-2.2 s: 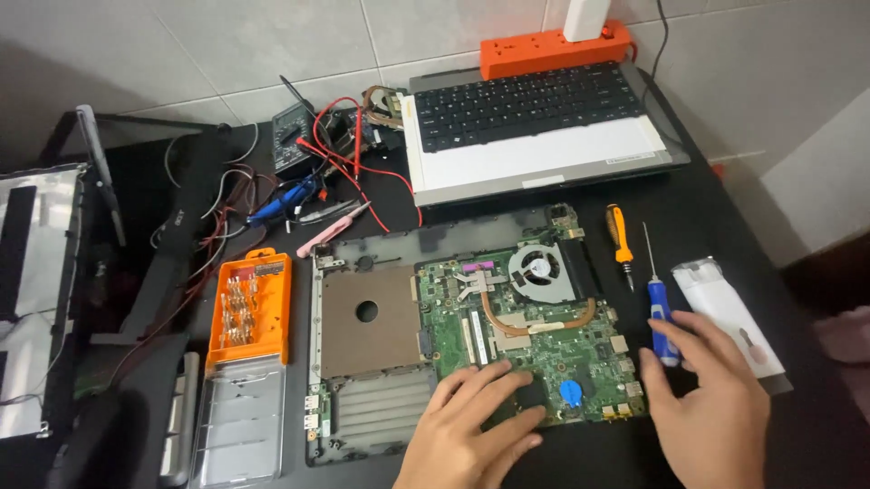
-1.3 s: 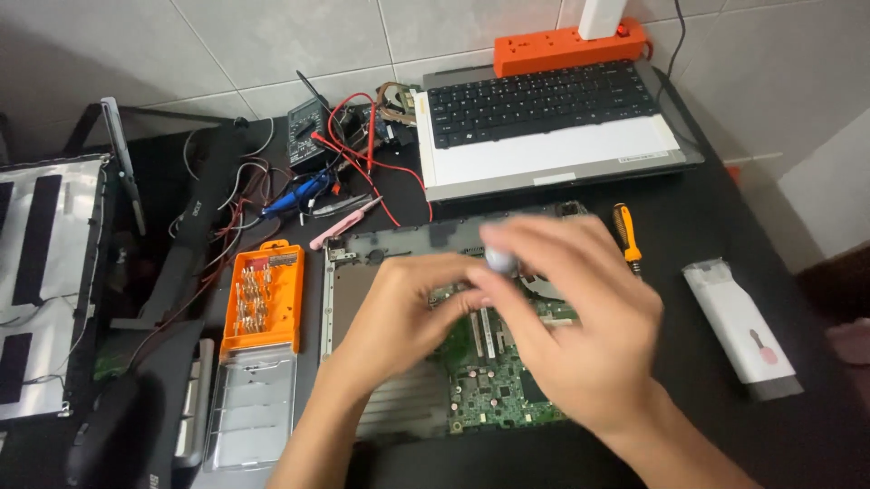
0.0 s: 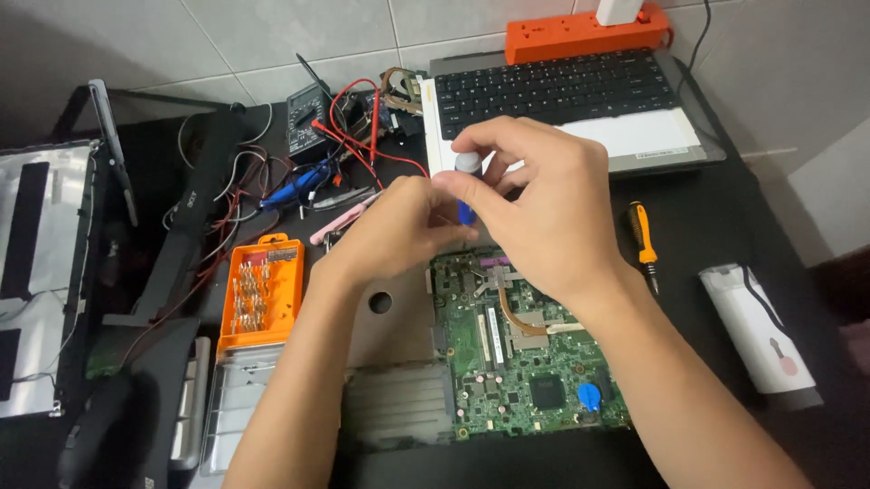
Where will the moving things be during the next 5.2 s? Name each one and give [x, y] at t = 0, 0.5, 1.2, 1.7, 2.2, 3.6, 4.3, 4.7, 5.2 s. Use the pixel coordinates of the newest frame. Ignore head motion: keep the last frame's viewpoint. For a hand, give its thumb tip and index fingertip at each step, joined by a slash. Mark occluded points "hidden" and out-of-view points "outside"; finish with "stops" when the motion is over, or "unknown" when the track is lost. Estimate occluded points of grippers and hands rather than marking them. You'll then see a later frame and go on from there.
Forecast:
left hand: [474, 237]/[445, 237] [480, 237]/[448, 235] [480, 239]/[480, 236] [476, 241]/[474, 242] [478, 243]/[489, 236] [482, 244]/[424, 235] [486, 248]/[428, 240] [494, 268]/[456, 242] [493, 258]/[466, 240]
right hand: [441, 181]/[454, 155] [434, 181]/[452, 149] [426, 188]/[454, 161] [425, 186]/[457, 163] [420, 191]/[475, 174] [433, 188]/[464, 164] [457, 171]/[428, 132] [431, 188]/[428, 156] [439, 186]/[431, 144]

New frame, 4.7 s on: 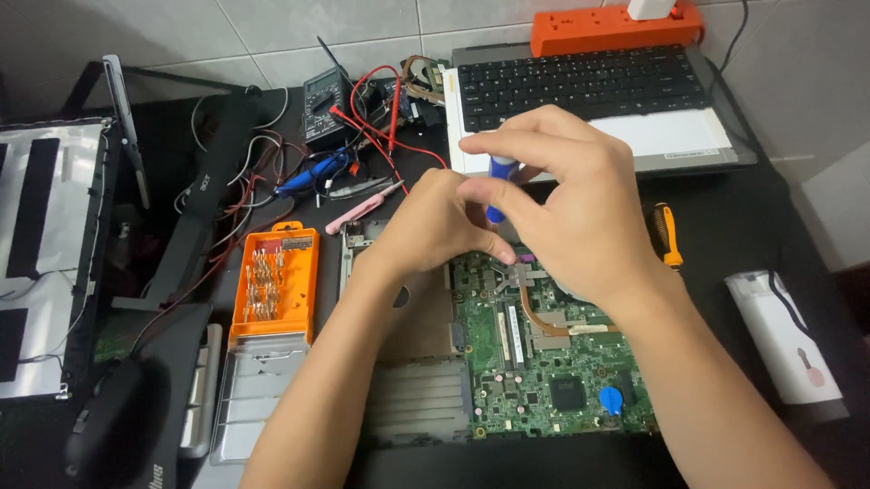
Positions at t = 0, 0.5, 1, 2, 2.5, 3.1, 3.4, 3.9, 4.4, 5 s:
blue screwdriver with grey cap: [496, 209] [501, 207] [497, 206] [484, 196] [478, 181] [456, 154] [452, 157] [468, 175] [468, 211] [448, 218]
left hand: [518, 266]/[479, 238] [517, 257]/[490, 237] [514, 260]/[481, 236] [513, 251]/[482, 241] [507, 240]/[477, 227] [501, 210]/[481, 198] [495, 207]/[475, 198] [477, 239]/[462, 227] [486, 252]/[456, 252] [455, 246]/[458, 242]
right hand: [465, 182]/[465, 148] [474, 179]/[468, 135] [475, 176]/[466, 135] [484, 178]/[472, 114] [521, 141]/[515, 83] [483, 230]/[487, 233] [485, 226]/[483, 228] [461, 190]/[459, 148] [442, 197]/[460, 161] [412, 196]/[449, 200]

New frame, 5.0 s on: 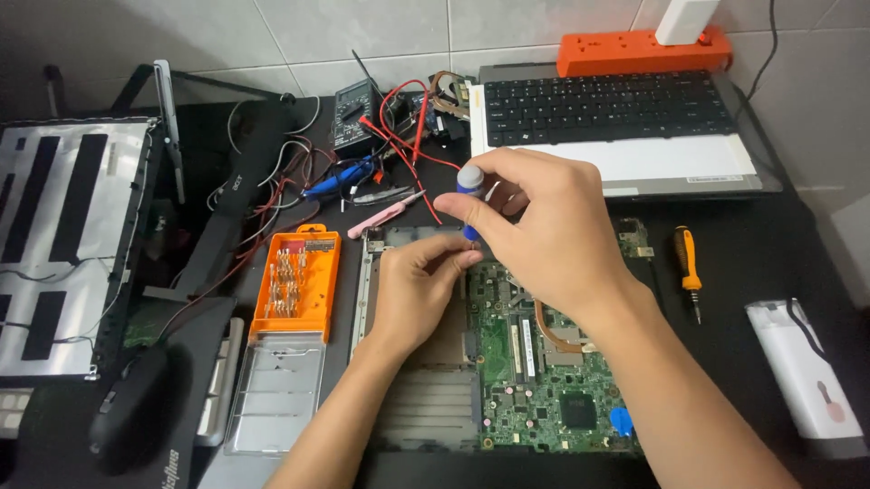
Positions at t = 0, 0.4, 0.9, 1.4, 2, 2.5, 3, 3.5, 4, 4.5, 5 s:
blue screwdriver with grey cap: [470, 227] [468, 231] [467, 235] [477, 232] [482, 232] [473, 230] [477, 233] [472, 232] [438, 213] stops
left hand: [475, 255]/[477, 251] [474, 253]/[478, 254] [482, 259]/[481, 255] [479, 255]/[481, 251] [486, 256]/[482, 253] [482, 255]/[482, 254] [484, 257]/[480, 256] [476, 255]/[487, 254] [458, 235]/[471, 233] [458, 232]/[473, 233] [466, 236]/[480, 235]
right hand: [438, 203]/[473, 209] [430, 213]/[468, 210] [456, 219]/[438, 150] [459, 214]/[444, 163] [446, 217]/[442, 166] [447, 215]/[441, 150] [447, 216]/[440, 154] [452, 214]/[439, 150] [479, 247]/[458, 229] [470, 277]/[470, 259] [497, 245]/[489, 238]

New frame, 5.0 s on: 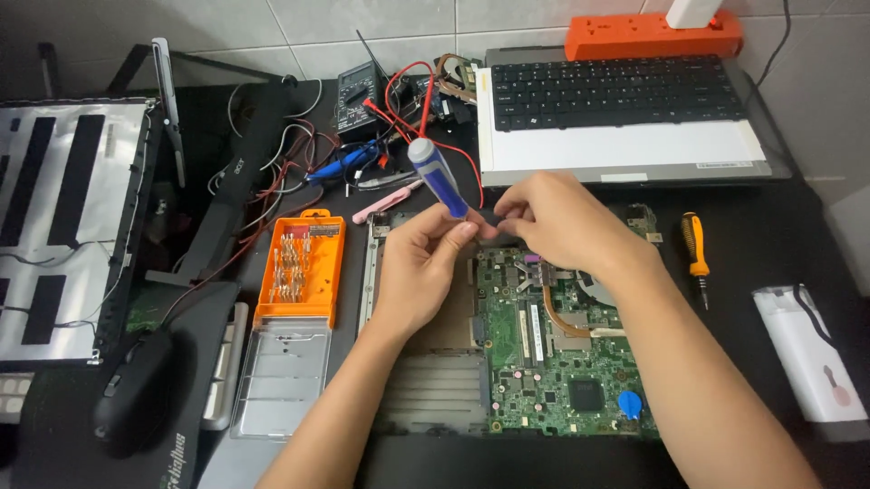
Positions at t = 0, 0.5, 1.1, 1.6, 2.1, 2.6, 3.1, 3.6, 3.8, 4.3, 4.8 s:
blue screwdriver with grey cap: [451, 200] [504, 238] [512, 248] [512, 251] [513, 255] [518, 257] [509, 253] [513, 251] stops
left hand: [477, 219]/[490, 219] [513, 261]/[522, 274] [515, 266]/[519, 288] [514, 266]/[520, 287] [515, 269]/[519, 288] [514, 269]/[518, 294] [518, 276]/[513, 281] [519, 274]/[523, 279] [529, 287]/[513, 281] [527, 285]/[501, 281] [531, 289]/[511, 285]
right hand: [507, 230]/[498, 223] [505, 167]/[486, 159] [488, 222]/[486, 200] [481, 228]/[491, 208] [478, 236]/[494, 217] [472, 239]/[545, 233] [507, 241]/[473, 209] [518, 228]/[480, 177] [503, 229]/[482, 207] [516, 217]/[482, 199] [512, 211]/[488, 198]

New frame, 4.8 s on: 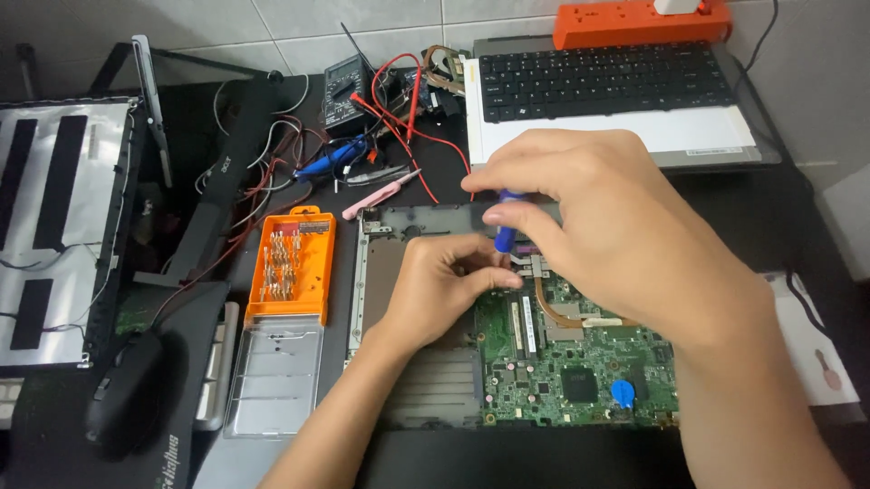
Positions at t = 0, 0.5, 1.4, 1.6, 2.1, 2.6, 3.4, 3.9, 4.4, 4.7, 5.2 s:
blue screwdriver with grey cap: [504, 240] [506, 243] [488, 236] [485, 230] [442, 203] [423, 199] [466, 208] [501, 305] [483, 307] [482, 295] [483, 299]
left hand: [521, 280]/[501, 277] [516, 273]/[508, 272] [508, 268]/[503, 269] [507, 264]/[500, 267] [490, 237]/[482, 231] [474, 223]/[466, 215] [486, 249]/[491, 243] [506, 323]/[511, 339] [486, 320]/[494, 333] [486, 321]/[497, 337] [484, 325]/[469, 350]
right hand: [497, 201]/[472, 190] [495, 213]/[476, 214] [499, 205]/[460, 166] [515, 188]/[490, 157] [495, 277]/[497, 252] [498, 241]/[495, 237] [509, 204]/[498, 149] [501, 288]/[456, 239] [471, 301]/[486, 292] [451, 323]/[495, 298] [441, 316]/[516, 313]

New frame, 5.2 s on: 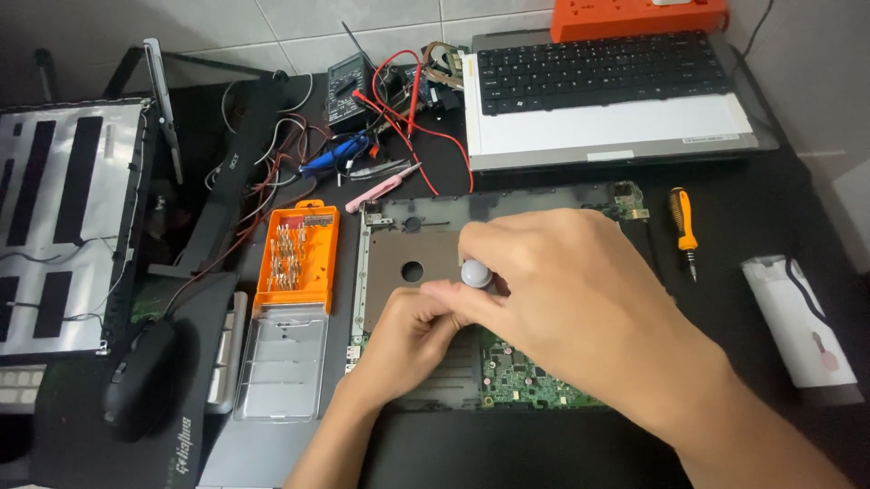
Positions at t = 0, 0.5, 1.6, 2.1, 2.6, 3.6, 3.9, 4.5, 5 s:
blue screwdriver with grey cap: [476, 281] [472, 299] [472, 280] [478, 279] [473, 279] [458, 271] [425, 257] [393, 254] [401, 253]
left hand: [479, 308]/[465, 333] [486, 319]/[477, 332] [483, 307]/[481, 317] [486, 310]/[478, 326] [488, 308]/[462, 333] [489, 308]/[477, 311] [472, 293]/[463, 295] [461, 277]/[449, 261] [460, 277]/[450, 263]
right hand: [433, 295]/[505, 292] [515, 293]/[487, 333] [461, 291]/[424, 243] [454, 295]/[420, 249] [455, 293]/[416, 256] [484, 242]/[431, 170] [504, 268]/[490, 266] [464, 303]/[467, 304] [506, 203]/[499, 200]

